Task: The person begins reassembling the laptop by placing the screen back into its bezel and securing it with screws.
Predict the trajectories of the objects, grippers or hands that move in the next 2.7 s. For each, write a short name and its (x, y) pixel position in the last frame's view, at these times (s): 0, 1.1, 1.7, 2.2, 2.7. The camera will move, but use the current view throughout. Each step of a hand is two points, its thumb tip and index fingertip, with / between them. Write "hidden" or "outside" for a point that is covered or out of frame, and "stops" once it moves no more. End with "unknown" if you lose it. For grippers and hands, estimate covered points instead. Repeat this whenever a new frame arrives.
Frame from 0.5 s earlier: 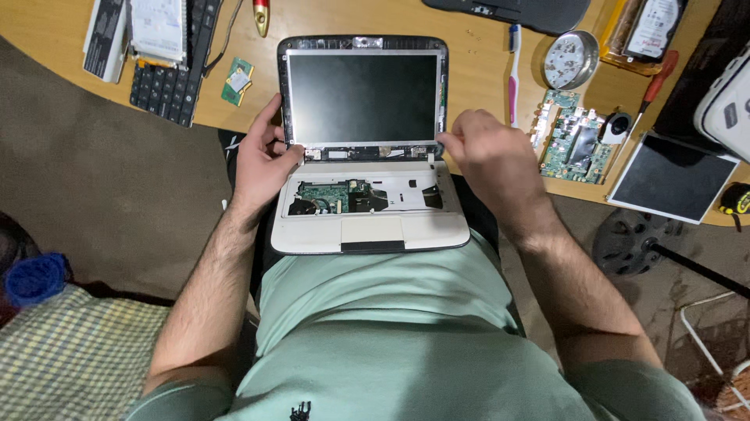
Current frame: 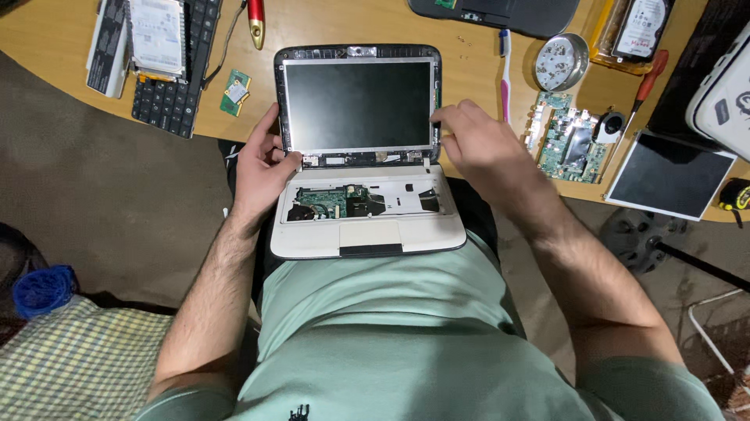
small orange screwdriver: hidden (455, 140) (458, 139) (476, 133) (485, 121)
left hand: (295, 157)/(275, 110) (296, 156)/(274, 109) (296, 156)/(274, 107) (289, 151)/(278, 107) (435, 110)/(440, 95)
right hand: (440, 136)/(432, 121) (437, 148)/(435, 107) (442, 144)/(440, 108) (464, 133)/(472, 110) (483, 112)/(484, 116)

